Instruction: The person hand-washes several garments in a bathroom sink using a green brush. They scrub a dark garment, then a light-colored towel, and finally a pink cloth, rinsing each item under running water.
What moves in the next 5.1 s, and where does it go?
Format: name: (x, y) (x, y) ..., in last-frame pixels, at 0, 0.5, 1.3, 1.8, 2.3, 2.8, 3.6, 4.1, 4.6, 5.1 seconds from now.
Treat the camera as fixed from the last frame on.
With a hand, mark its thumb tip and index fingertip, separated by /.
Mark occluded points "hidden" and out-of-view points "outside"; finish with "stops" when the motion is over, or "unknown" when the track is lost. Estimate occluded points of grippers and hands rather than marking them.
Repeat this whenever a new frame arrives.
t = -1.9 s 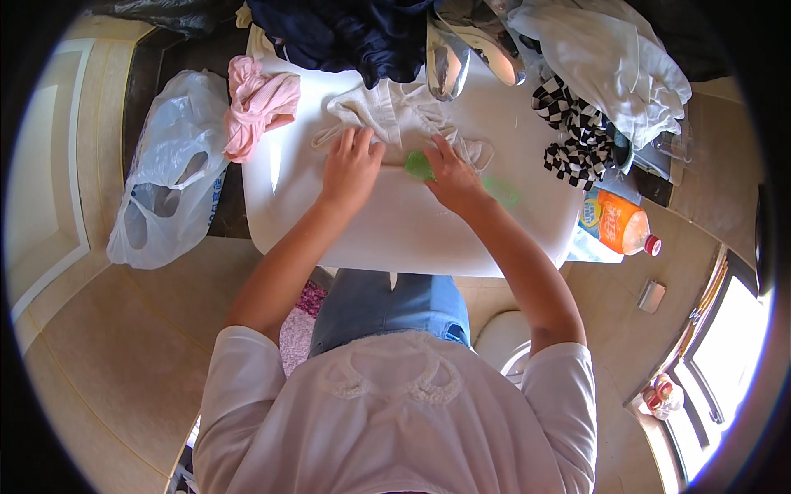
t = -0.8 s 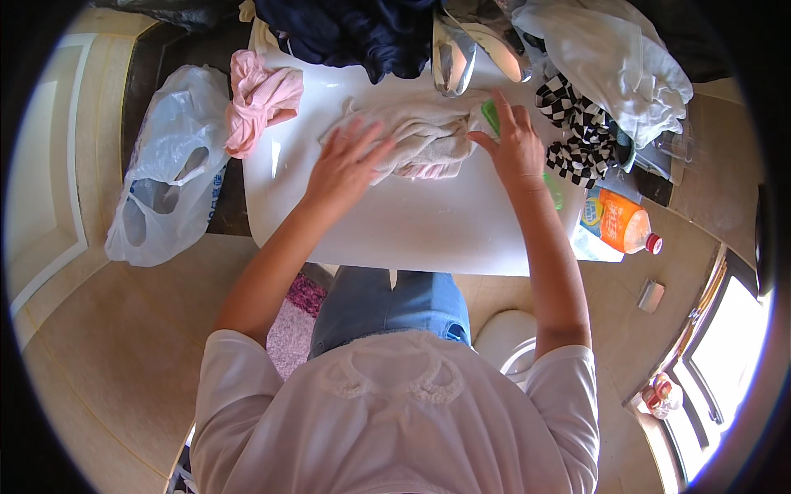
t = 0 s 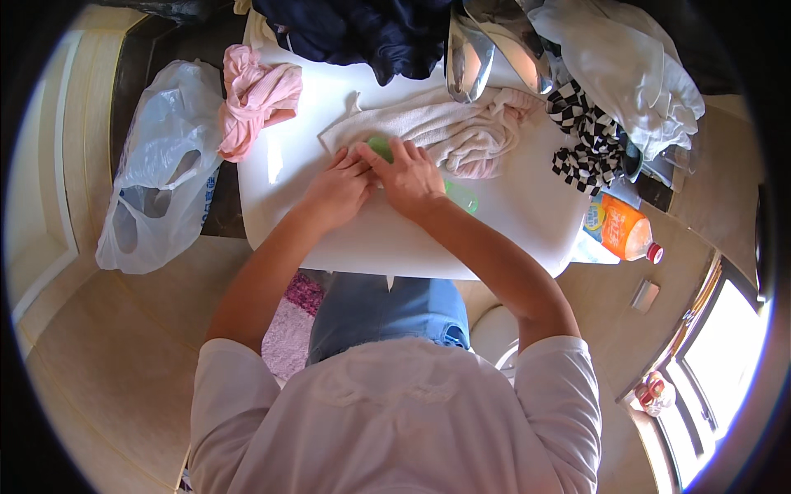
green scrub brush: (423, 174) (470, 150) (471, 141) (509, 148) (508, 142) (521, 153) (526, 156) (505, 166) (501, 156) (519, 147)
cream towel with pink stripes: (435, 131) (426, 139) (426, 140) (444, 138) (419, 139) (426, 137) (429, 135) (425, 136) (428, 137) (434, 136)
left hand: (368, 189)/(376, 171) (377, 190)/(390, 168) (379, 190)/(390, 170) (429, 130)/(435, 125) (352, 170)/(356, 149) (386, 186)/(400, 161) (393, 178)/(402, 153) (393, 178)/(403, 154) (406, 177)/(417, 147) (411, 165)/(433, 143)
right hand: (402, 158)/(376, 138) (445, 137)/(428, 114) (447, 130)/(427, 108) (492, 157)/(490, 122) (487, 146)/(485, 112) (488, 131)/(478, 104) (497, 142)/(483, 111) (473, 152)/(455, 123) (473, 136)/(463, 106) (495, 133)/(477, 102)

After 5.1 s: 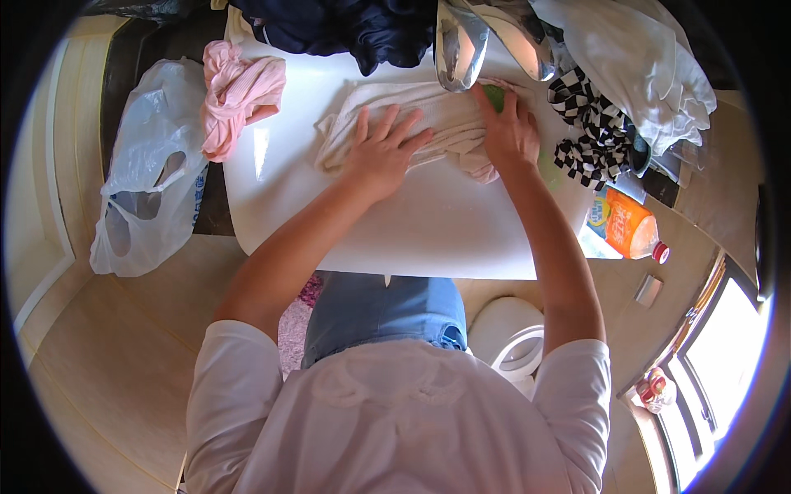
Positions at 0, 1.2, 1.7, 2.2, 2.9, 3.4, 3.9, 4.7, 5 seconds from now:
green scrub brush: (519, 136) (410, 108) stops
cream towel with pink stripes: (430, 125) (396, 141) outside outside (382, 3) stops
pink cloth: (239, 95) (239, 95) (239, 95) (239, 95) (270, 90) (354, 138) (349, 155) (358, 168) (367, 175)
left hand: (406, 155)/(428, 133) (371, 178)/(366, 172) (248, 6)/outside (306, 11)/outside (264, 130)/(260, 125) (347, 176)/(346, 161) (304, 176)/(293, 152) (292, 191)/(297, 186) (334, 208)/(339, 192)
right hand: (494, 121)/(476, 89) (408, 196)/(422, 113) unknown

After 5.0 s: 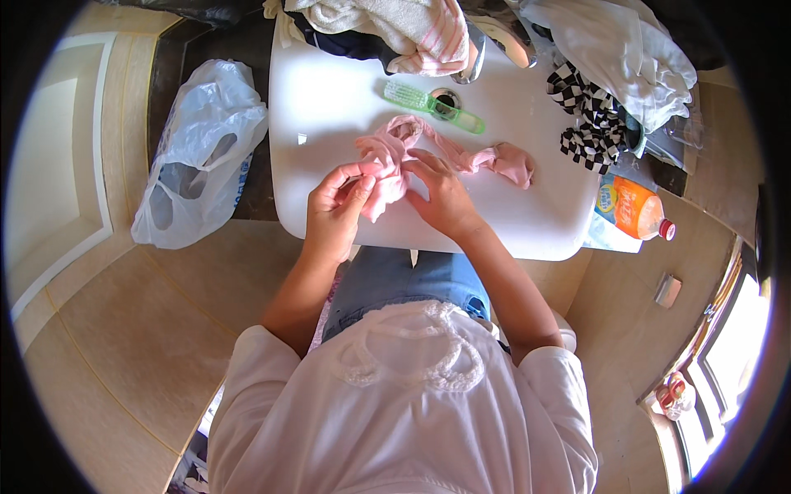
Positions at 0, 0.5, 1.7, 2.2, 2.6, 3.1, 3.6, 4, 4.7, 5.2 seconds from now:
pink cloth: (395, 161) (438, 166) (439, 164) (436, 151) (435, 156) (457, 137) (455, 133) stops
left hand: (368, 181)/(372, 169) (371, 198)/(369, 180) (371, 194)/(372, 181) (359, 166)/(356, 150) (386, 167)/(383, 158) (437, 109)/(427, 97) (415, 61)/(424, 83) (433, 90)/(424, 86) (439, 117)/(433, 107) (443, 85)/(445, 84)
right hand: (406, 192)/(404, 165) (468, 184)/(471, 179) (510, 167)/(506, 155) (533, 165)/(519, 155) (501, 162)/(496, 155) (510, 106)/(509, 99) (533, 65)/(520, 64) (531, 59)/(518, 65) (530, 62)/(512, 71) (523, 60)/(508, 68)

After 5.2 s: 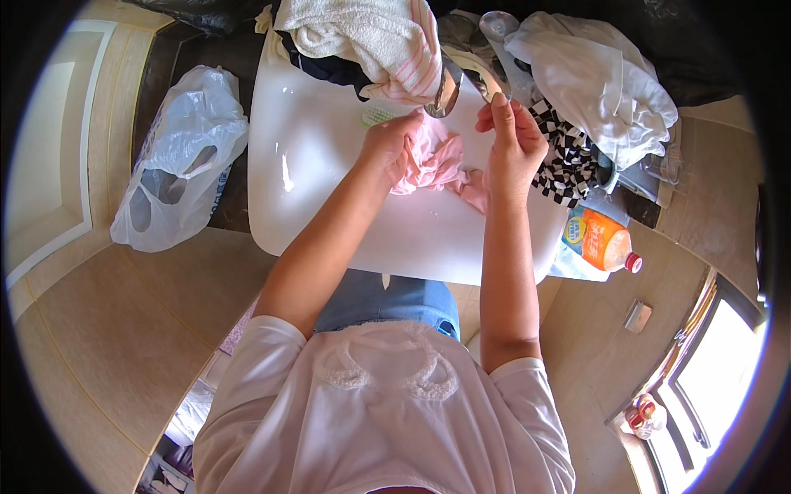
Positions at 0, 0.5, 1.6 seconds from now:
left hand: (420, 113)/(423, 112) (429, 130)/(427, 119) (420, 115)/(416, 103)

